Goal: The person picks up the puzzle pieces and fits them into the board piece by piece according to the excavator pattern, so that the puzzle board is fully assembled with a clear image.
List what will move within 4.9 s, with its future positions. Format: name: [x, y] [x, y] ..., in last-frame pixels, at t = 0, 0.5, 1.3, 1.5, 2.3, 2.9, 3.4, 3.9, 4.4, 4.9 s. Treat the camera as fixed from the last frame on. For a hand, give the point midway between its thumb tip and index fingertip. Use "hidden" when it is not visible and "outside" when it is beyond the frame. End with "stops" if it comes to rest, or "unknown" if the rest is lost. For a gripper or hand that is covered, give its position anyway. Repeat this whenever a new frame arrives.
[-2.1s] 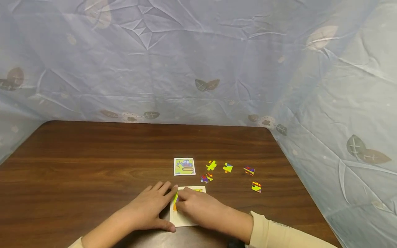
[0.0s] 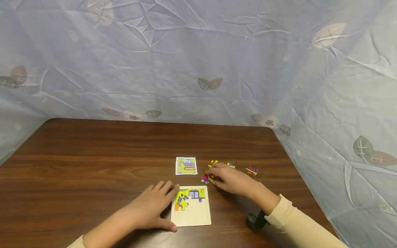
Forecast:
purple, red and green puzzle piece with orange tab: [208, 178] [206, 180] [208, 179] [211, 178] [213, 181] [214, 181] [218, 170] [217, 174] [208, 183] [196, 199]
right hand: [208, 178] [208, 179] [208, 180] [211, 181] [215, 182] [216, 182] [221, 173] [221, 175] [211, 185] [198, 200]

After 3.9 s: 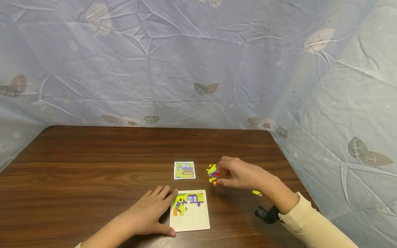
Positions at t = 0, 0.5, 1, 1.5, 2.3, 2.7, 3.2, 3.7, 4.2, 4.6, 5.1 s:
purple, red and green puzzle piece with orange tab: [215, 177] [206, 187] [194, 203] [189, 208] stops
right hand: [218, 178] [209, 188] [196, 203] [193, 208] [193, 211] [188, 210] [188, 212] [187, 210] [199, 198] [242, 177] [251, 176]

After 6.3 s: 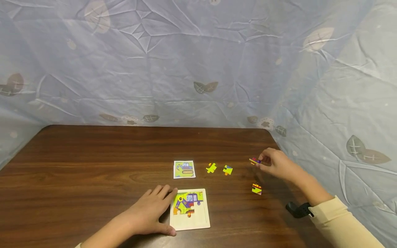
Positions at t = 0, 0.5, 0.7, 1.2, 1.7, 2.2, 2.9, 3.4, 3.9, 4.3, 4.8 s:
purple and red puzzle piece with yellow-black stripe: [255, 161] [255, 160] [251, 162] [231, 178] [214, 195] [200, 207] stops
right hand: [258, 164] [259, 162] [254, 165] [235, 180] [218, 195] [205, 207] [201, 207] [201, 209] [198, 208] [197, 210] [199, 206]

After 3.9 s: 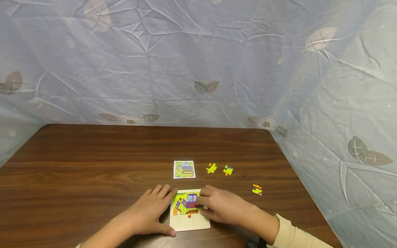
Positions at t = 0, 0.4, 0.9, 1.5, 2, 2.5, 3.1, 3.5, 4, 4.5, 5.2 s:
lime green puzzle piece with blue corner: [228, 170] [228, 170] [228, 170] [228, 171] [230, 175] [230, 175] [233, 175] [237, 175] [240, 162] [239, 165] [213, 186]
right hand: [198, 209] [197, 210] [200, 207] [228, 171] [228, 174] [229, 176] [233, 176] [238, 177] [241, 165] [241, 167] [215, 187]

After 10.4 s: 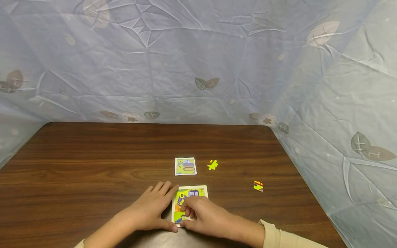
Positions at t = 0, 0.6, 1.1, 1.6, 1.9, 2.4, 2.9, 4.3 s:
right hand: [181, 218] [181, 220] [181, 221] [181, 211] [181, 212] [200, 182] [213, 164] [222, 164]

